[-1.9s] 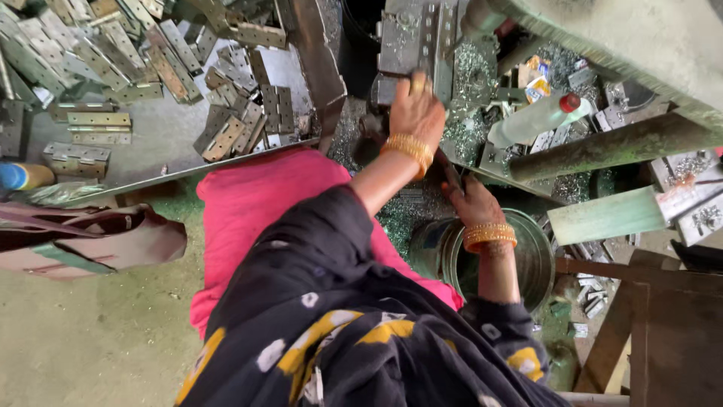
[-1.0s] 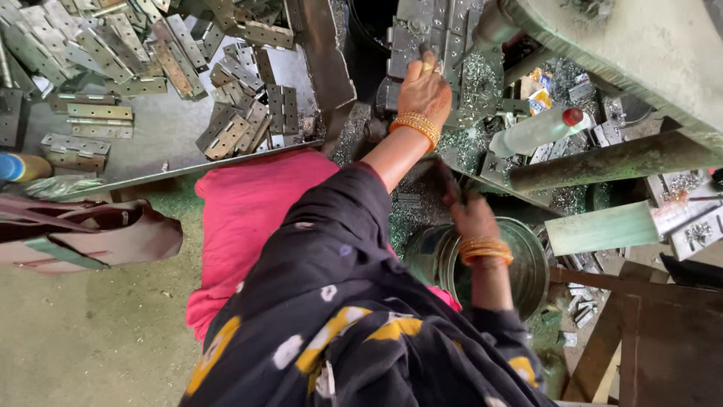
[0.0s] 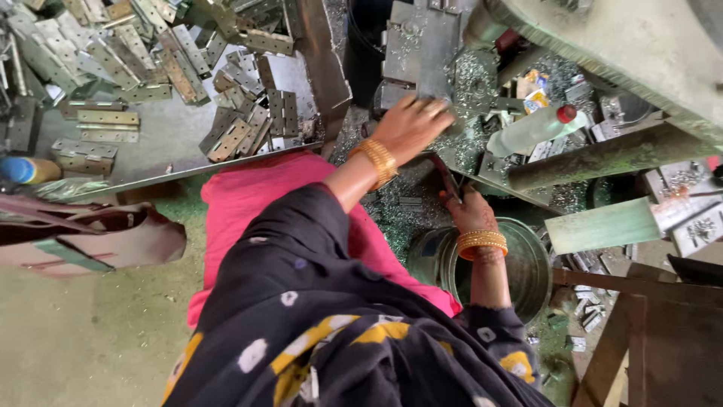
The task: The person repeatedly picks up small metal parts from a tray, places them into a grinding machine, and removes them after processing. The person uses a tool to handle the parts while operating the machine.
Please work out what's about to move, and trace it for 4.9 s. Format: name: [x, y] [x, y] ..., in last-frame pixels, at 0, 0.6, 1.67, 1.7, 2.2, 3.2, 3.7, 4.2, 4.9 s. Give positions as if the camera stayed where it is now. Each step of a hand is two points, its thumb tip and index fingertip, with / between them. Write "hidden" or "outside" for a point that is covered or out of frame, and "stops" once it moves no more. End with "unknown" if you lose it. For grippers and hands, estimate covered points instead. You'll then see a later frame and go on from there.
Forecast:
steel butt hinge: [436, 99] [430, 76] [432, 51] [429, 50] [426, 56] hidden hidden hidden hidden
steel butt hinge: hidden hidden hidden hidden hidden [390, 111] [437, 51] [440, 43] [446, 27]
left hand: [437, 125]/[447, 115] [432, 117]/[425, 116] [433, 84]/[422, 81] [433, 84]/[425, 80] [412, 86]/[415, 64] [373, 106]/[375, 86] [436, 108]/[430, 112] [437, 99]/[431, 92] [436, 83]/[426, 83]
right hand: [445, 195]/[458, 190] [446, 198]/[457, 193] [438, 205]/[447, 210] [438, 206]/[445, 213] [449, 212]/[449, 208] [435, 210]/[445, 214] [455, 198]/[461, 193] [444, 205]/[452, 203] [452, 205]/[449, 202]

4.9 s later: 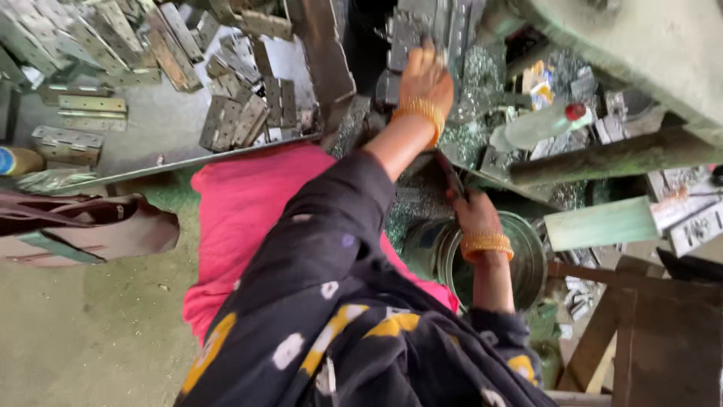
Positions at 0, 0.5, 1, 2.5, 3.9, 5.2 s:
bent metal lever handle: [451, 175] [440, 187] [447, 186] [449, 188] [445, 185] [442, 184]
steel butt hinge: [448, 29] [427, 95] [439, 79] [441, 64] hidden hidden
steel butt hinge: hidden hidden hidden hidden [225, 132] [444, 37]
left hand: [436, 86]/[426, 86] [422, 131]/[422, 112] [435, 127]/[427, 123] [440, 103]/[433, 101] [235, 145]/[226, 131] [438, 100]/[432, 100]
right hand: [447, 210]/[445, 206] [444, 207]/[448, 204] [445, 204]/[451, 196] [441, 204]/[445, 206] [442, 216]/[451, 220] [441, 205]/[445, 200]

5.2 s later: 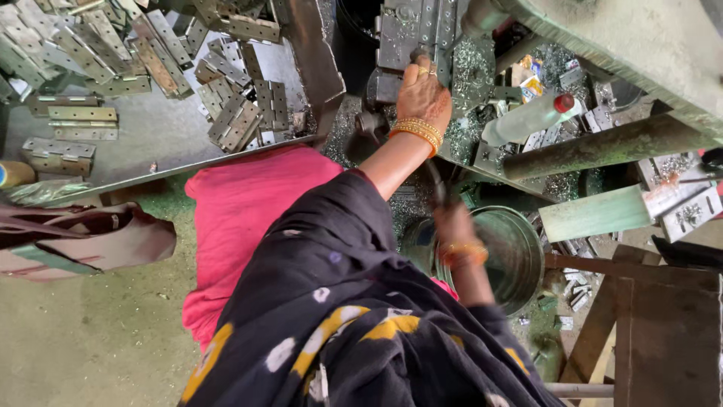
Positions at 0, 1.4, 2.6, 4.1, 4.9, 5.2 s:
steel butt hinge: [436, 36] [434, 28] [440, 77] hidden hidden hidden
steel butt hinge: hidden hidden hidden [240, 121] [415, 96] [432, 72]
left hand: [431, 98]/[425, 99] [436, 75]/[432, 65] [434, 115]/[425, 111] [271, 126]/[267, 110] [403, 99]/[406, 90] [428, 132]/[423, 128]
right hand: [435, 203]/[439, 199] [438, 205]/[440, 202] [434, 206]/[444, 209] [437, 212]/[446, 219] [426, 213]/[436, 215] [442, 204]/[454, 201]

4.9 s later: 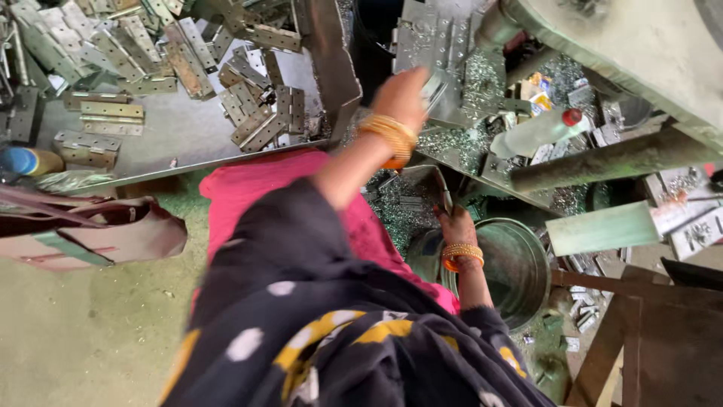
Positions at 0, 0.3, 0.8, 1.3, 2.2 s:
bent metal lever handle: [444, 189] [451, 186] [456, 179] [445, 187] [449, 180]
steel butt hinge: [427, 93] [444, 70] [451, 49] [454, 40] [446, 103]
left hand: [415, 95]/[418, 87] [438, 128]/[434, 125] [442, 105]/[438, 103] [446, 87]/[437, 85] [443, 126]/[466, 110]
right hand: [435, 211]/[445, 214] [451, 201]/[462, 199] [447, 206]/[453, 204] [449, 205]/[457, 203] [446, 199]/[456, 201]

